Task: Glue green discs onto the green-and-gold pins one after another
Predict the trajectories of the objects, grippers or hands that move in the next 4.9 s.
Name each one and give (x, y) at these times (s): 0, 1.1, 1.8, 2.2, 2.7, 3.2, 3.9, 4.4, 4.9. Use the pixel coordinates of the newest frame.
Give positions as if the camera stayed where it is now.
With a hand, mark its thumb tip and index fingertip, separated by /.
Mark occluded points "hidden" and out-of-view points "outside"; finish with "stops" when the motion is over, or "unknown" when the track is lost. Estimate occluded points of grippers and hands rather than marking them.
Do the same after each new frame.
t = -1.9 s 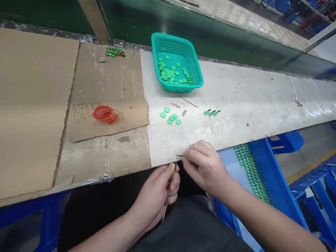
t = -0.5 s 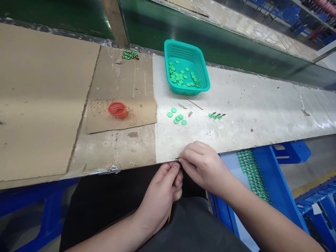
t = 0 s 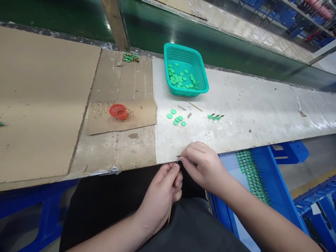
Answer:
wooden glue stick with needle tip: (172, 196) (170, 197) (170, 197) (169, 198) (180, 171) (173, 200) (173, 194) stops
knife with taped handle: (183, 157) (189, 152) (181, 160) (180, 161) (218, 170) (201, 160) (182, 160) (183, 159) (185, 158)
left hand: (187, 162)/(176, 177) (186, 162)/(176, 176) (184, 162)/(175, 176) (183, 162)/(176, 175) (185, 171)/(182, 178) (187, 172)/(181, 178) (187, 163)/(178, 176) stops
right hand: (184, 155)/(186, 167) (186, 152)/(189, 158) (183, 156)/(183, 167) (183, 158)/(183, 165) (202, 156)/(205, 158) (197, 156)/(199, 158) (184, 159)/(184, 168) stops

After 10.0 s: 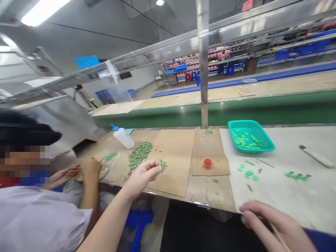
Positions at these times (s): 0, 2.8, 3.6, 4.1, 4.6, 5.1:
wooden glue stick with needle tip: (277, 235) (239, 191) (225, 149) (221, 151) (220, 151) (226, 170)
left hand: (165, 164)/(159, 170) (209, 192)/(213, 194) (212, 191)/(218, 197) unknown
right hand: (235, 211)/(233, 212) (226, 174)/(222, 175) (210, 153)/(211, 157) (208, 155)/(209, 160) (207, 155)/(209, 160) (220, 168)/(215, 168)

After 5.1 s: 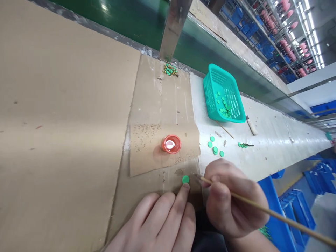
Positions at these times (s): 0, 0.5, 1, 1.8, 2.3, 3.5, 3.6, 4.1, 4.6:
wooden glue stick with needle tip: (260, 209) (254, 212) (253, 211) (223, 134) (262, 156) (255, 207) (261, 203) (203, 184) (248, 186)
left hand: (184, 217)/(188, 205) (186, 218)/(189, 203) (183, 217)/(190, 203) (180, 217)/(187, 210) (182, 215)/(187, 206) (179, 215)/(187, 203) (179, 216)/(188, 205) (184, 217)/(192, 213) (207, 197)/(188, 193)
right hand: (215, 179)/(209, 185) (208, 187)/(201, 192) (206, 186)/(200, 193) (182, 136)/(183, 152) (199, 149)/(199, 159) (208, 188)/(206, 193) (215, 186)/(211, 183) (197, 182)/(195, 192) (237, 191)/(237, 187)

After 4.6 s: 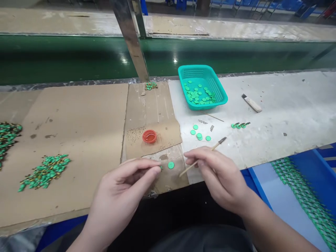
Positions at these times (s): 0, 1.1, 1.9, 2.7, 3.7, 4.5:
wooden glue stick with needle tip: (203, 157) (202, 154) (188, 139) (180, 143) (189, 139) (200, 140)
green-and-gold pin: (161, 165) (171, 163) (174, 165) hidden (174, 166) (173, 165)
left hand: (162, 167)/(159, 168) (165, 166)/(170, 166) (169, 166)/(172, 163) (170, 166)/(174, 166) (169, 168)/(176, 167) (169, 166)/(172, 164)
right hand: (198, 163)/(183, 157) (194, 160)/(195, 154) (180, 159)/(184, 167) (180, 161)/(179, 170) (179, 157)/(181, 166) (187, 154)/(188, 158)

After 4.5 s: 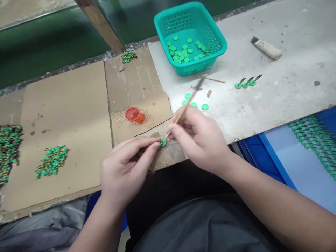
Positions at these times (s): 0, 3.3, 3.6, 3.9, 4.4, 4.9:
wooden glue stick with needle tip: (186, 107) (199, 115) (188, 146) (187, 151) (172, 163) (145, 73)
green disc: (193, 105) hidden hidden (162, 142) (155, 144) (155, 144)
right hand: (171, 126)/(173, 131) (192, 104)/(189, 106) (170, 126)/(171, 133) (165, 143)/(161, 140) (151, 142)/(146, 139) (129, 103)/(117, 105)

